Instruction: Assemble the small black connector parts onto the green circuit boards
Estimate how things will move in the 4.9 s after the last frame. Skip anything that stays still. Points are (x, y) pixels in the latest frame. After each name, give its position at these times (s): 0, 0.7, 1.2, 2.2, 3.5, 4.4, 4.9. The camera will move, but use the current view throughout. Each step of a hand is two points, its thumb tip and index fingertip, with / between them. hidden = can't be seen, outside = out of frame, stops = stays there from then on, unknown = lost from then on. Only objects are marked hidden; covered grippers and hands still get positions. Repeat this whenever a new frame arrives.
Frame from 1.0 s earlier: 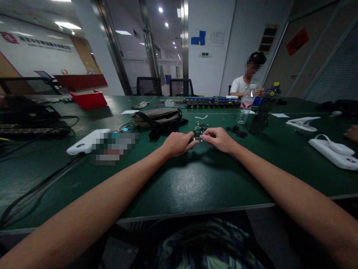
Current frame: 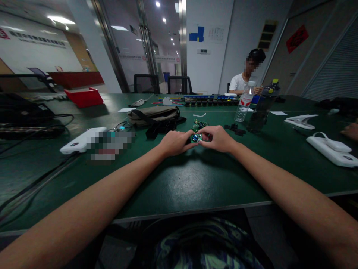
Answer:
right hand: (200, 143)/(196, 138) (199, 142)/(199, 136) (200, 143)/(198, 136) (199, 141)/(198, 136) (199, 135)/(203, 141) (199, 135)/(206, 143) (199, 137)/(206, 144)

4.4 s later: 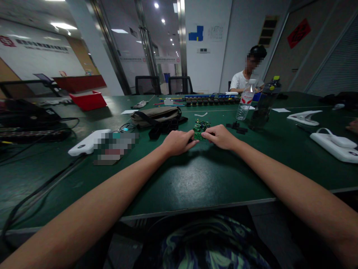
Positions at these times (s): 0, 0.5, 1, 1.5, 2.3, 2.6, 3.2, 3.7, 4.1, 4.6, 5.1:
small black plastic connector housing: hidden hidden hidden hidden hidden (216, 140) (210, 131) (199, 135) stops
left hand: (197, 142)/(191, 140) (198, 142)/(192, 139) (198, 142)/(192, 139) (195, 142)/(191, 140) (191, 144)/(192, 135) (190, 144)/(191, 134) (193, 142)/(194, 129) (198, 142)/(197, 134) (197, 139)/(195, 132) stops
right hand: (201, 134)/(209, 142) (201, 136)/(208, 142) (201, 136)/(208, 142) (200, 141)/(203, 139) (206, 142)/(204, 136) (218, 144)/(216, 140) (205, 132)/(206, 130) (200, 138)/(200, 134) (203, 140)/(201, 133) stops

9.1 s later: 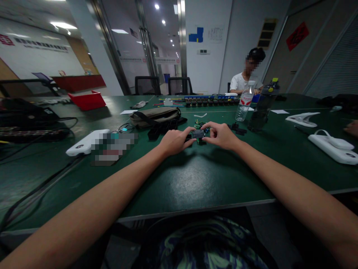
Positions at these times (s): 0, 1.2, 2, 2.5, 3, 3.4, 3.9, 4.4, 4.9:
left hand: (195, 140)/(193, 130) (195, 140)/(192, 130) (195, 139)/(192, 130) (195, 140)/(193, 130) (195, 140)/(193, 131) (196, 140)/(193, 130) (195, 136)/(193, 136) stops
right hand: (203, 139)/(201, 131) (203, 140)/(202, 132) (204, 141)/(201, 133) (203, 137)/(202, 134) (204, 134)/(205, 137) stops

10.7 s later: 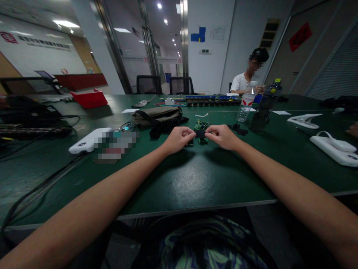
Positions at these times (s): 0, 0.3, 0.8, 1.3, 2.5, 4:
left hand: (196, 135)/(194, 139) (197, 135)/(194, 138) (196, 136)/(194, 137) (196, 136)/(194, 136) (196, 137)/(194, 136) (197, 142)/(196, 133)

